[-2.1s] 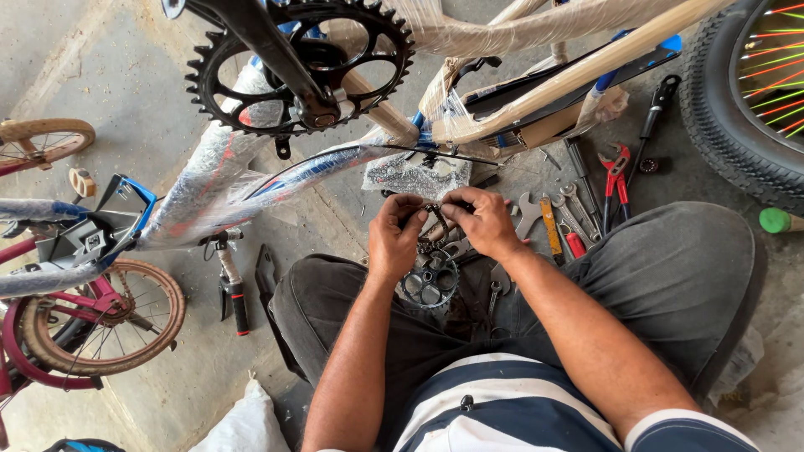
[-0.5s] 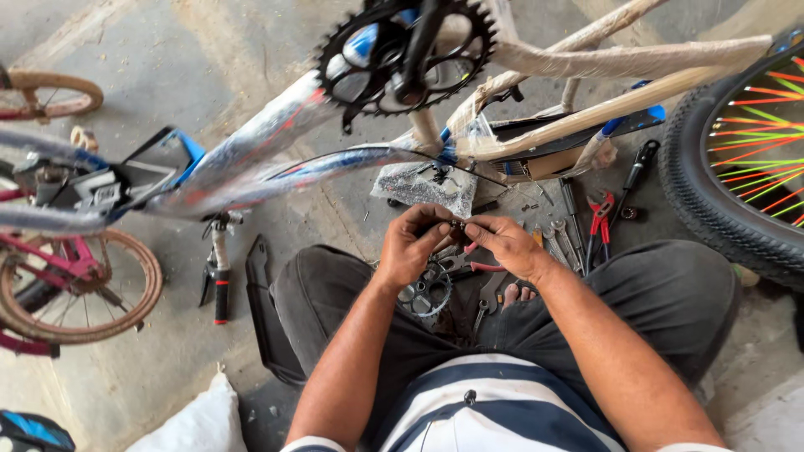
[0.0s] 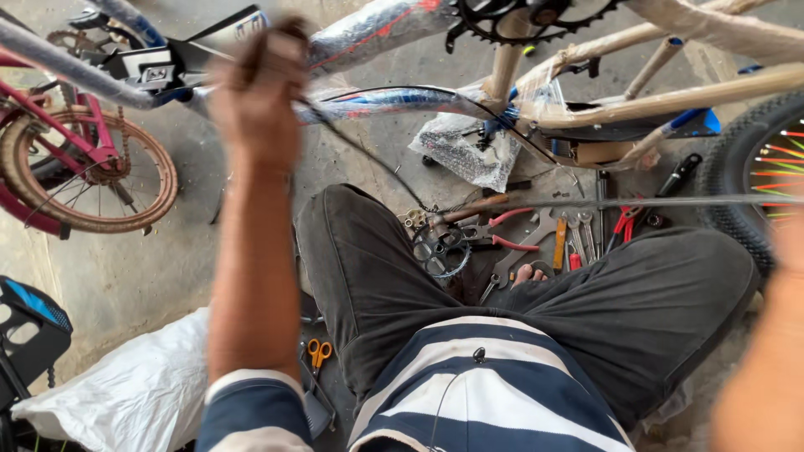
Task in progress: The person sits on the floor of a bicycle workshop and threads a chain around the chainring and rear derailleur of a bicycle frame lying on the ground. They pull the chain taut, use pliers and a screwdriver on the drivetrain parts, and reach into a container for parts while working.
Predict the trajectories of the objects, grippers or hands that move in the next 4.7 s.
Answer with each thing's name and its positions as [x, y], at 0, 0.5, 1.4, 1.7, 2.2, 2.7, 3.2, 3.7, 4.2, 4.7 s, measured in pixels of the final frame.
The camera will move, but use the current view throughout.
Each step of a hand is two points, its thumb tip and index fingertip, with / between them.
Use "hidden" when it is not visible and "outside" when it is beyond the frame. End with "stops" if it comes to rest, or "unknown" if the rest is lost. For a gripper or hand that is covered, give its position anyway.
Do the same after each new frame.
black bicycle chain: [437, 211] [482, 195] [587, 66] [553, 132] [559, 74] [545, 114] [558, 53] outside [597, 43] outside
left hand: [287, 52]/[293, 41] outside outside outside outside outside outside outside outside [435, 6]/outside

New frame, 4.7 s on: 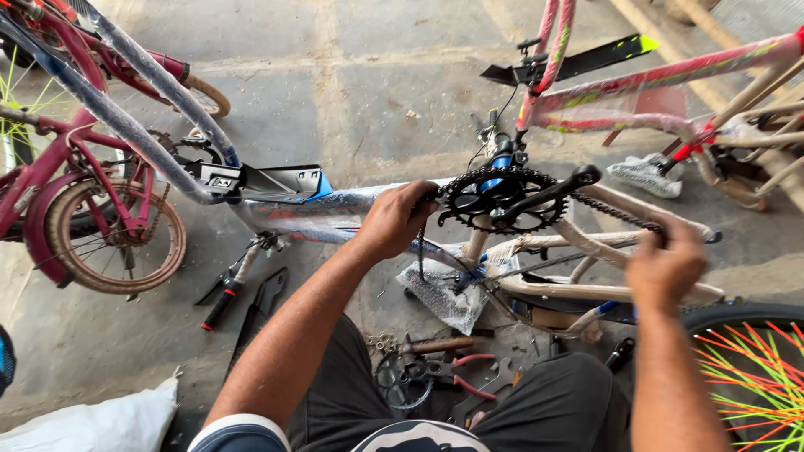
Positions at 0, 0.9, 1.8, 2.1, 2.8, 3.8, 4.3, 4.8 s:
black bicycle chain: [553, 188] [599, 230] [589, 236] [592, 240] [591, 241] [566, 243] [574, 242] [584, 241]
left hand: [439, 205]/[437, 192] [445, 213]/[442, 197] [470, 186]/[473, 170] [483, 187]/[480, 169] [484, 188]/[484, 174] [469, 344]/[468, 330] [469, 415]/[474, 394] [488, 188]/[481, 161]
right hand: [655, 233]/[658, 220] [794, 257]/[770, 256] [729, 246]/[754, 259] [714, 234]/[736, 241] [709, 242]/[718, 245] [708, 240]/[716, 247] unknown

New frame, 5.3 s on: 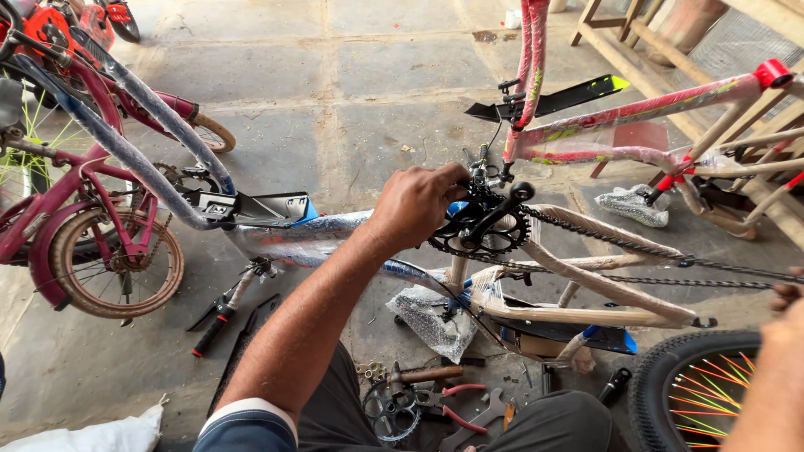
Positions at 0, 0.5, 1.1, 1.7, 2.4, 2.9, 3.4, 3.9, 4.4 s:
black bicycle chain: [622, 251] [623, 248] [610, 247] [584, 254] [574, 254] [554, 248] stops
left hand: [465, 190]/[462, 181] [447, 185]/[441, 176] [437, 184]/[432, 178] [436, 191]/[436, 181] [435, 202]/[444, 185] [416, 206]/[422, 195] stops
right hand: [794, 255]/[791, 250] outside outside/[802, 246] [719, 282]/[723, 270] [688, 291]/[700, 287] [688, 276]/[717, 284] [684, 266]/[704, 271] [688, 268]/[716, 280] [700, 263]/[701, 256]

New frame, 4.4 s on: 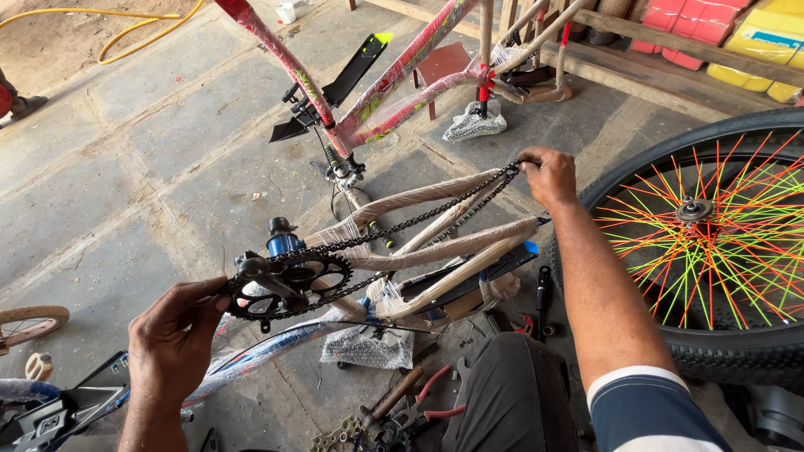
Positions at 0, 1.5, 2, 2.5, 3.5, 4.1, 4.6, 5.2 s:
black bicycle chain: [396, 232] [385, 228] [405, 214] [402, 212] [394, 220] [392, 235] [403, 218] [410, 218]
left hand: [224, 301]/[223, 283] [226, 302]/[229, 276] [244, 283]/[233, 262] [240, 293]/[230, 266] [242, 289]/[236, 272] [229, 288]/[225, 275] [238, 273]/[230, 262] [226, 268]/[215, 257]
right hand: [521, 161]/[518, 155] [513, 169]/[516, 156] [526, 163]/[528, 169] [527, 162]/[527, 164] [514, 160]/[515, 138] [518, 158]/[517, 148] [518, 159]/[509, 146] [545, 150]/[533, 140]

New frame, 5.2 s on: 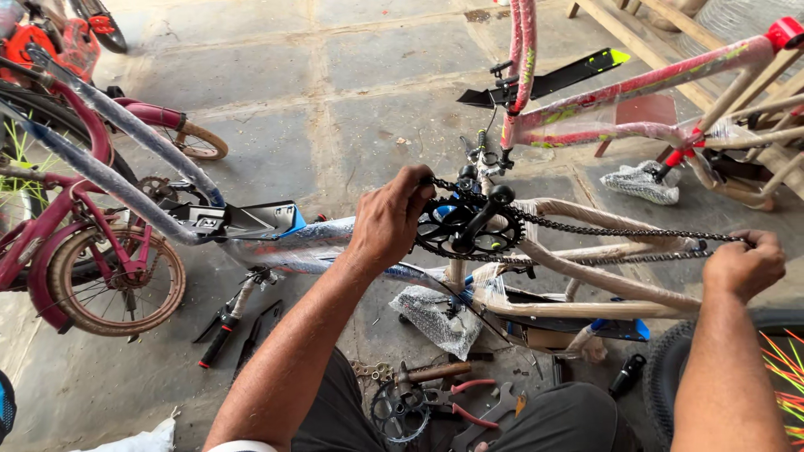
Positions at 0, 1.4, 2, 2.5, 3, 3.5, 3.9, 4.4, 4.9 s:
black bicycle chain: [578, 236] [587, 232] [581, 253] [567, 251] [572, 245] [559, 239] [551, 242] [540, 248] [509, 230]
left hand: [429, 189]/[425, 176] [426, 198]/[426, 186] [424, 202]/[432, 189] [417, 208]/[424, 180] [416, 207]/[419, 193] [391, 212]/[393, 200] [385, 214]/[384, 202] [386, 216]/[386, 204] [420, 214]/[421, 191]
right hand: [746, 249]/[737, 233] [789, 255]/[789, 246] [754, 274]/[748, 264] [723, 273]/[714, 262] [712, 253]/[713, 244] [712, 243]/[718, 237] [709, 245]/[711, 236] [692, 259]/[697, 247] [686, 220]/[691, 218]

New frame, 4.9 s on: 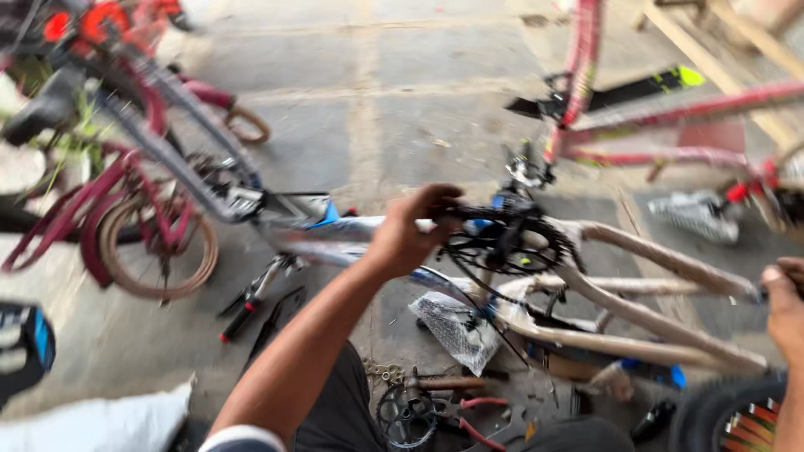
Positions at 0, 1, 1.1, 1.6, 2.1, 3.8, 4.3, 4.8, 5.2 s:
black bicycle chain: [546, 251] [524, 295] [526, 299] [504, 293] [478, 288] [353, 341] [333, 358] stops
left hand: [454, 223]/[458, 199] [473, 210]/[478, 201] [476, 214]/[478, 205] [389, 190]/[397, 192] [234, 155]/[256, 156] [397, 294]/[397, 298] [414, 396]/[417, 371] [399, 448]/[404, 425] [402, 446]/[406, 428]
right hand: [751, 266]/[757, 264] [538, 223]/[545, 222] [536, 226]/[544, 223] [710, 192]/[711, 203] [685, 202]/[706, 192] [572, 328]/[598, 320] outside [536, 430]/[537, 421] [545, 405]/[542, 392]

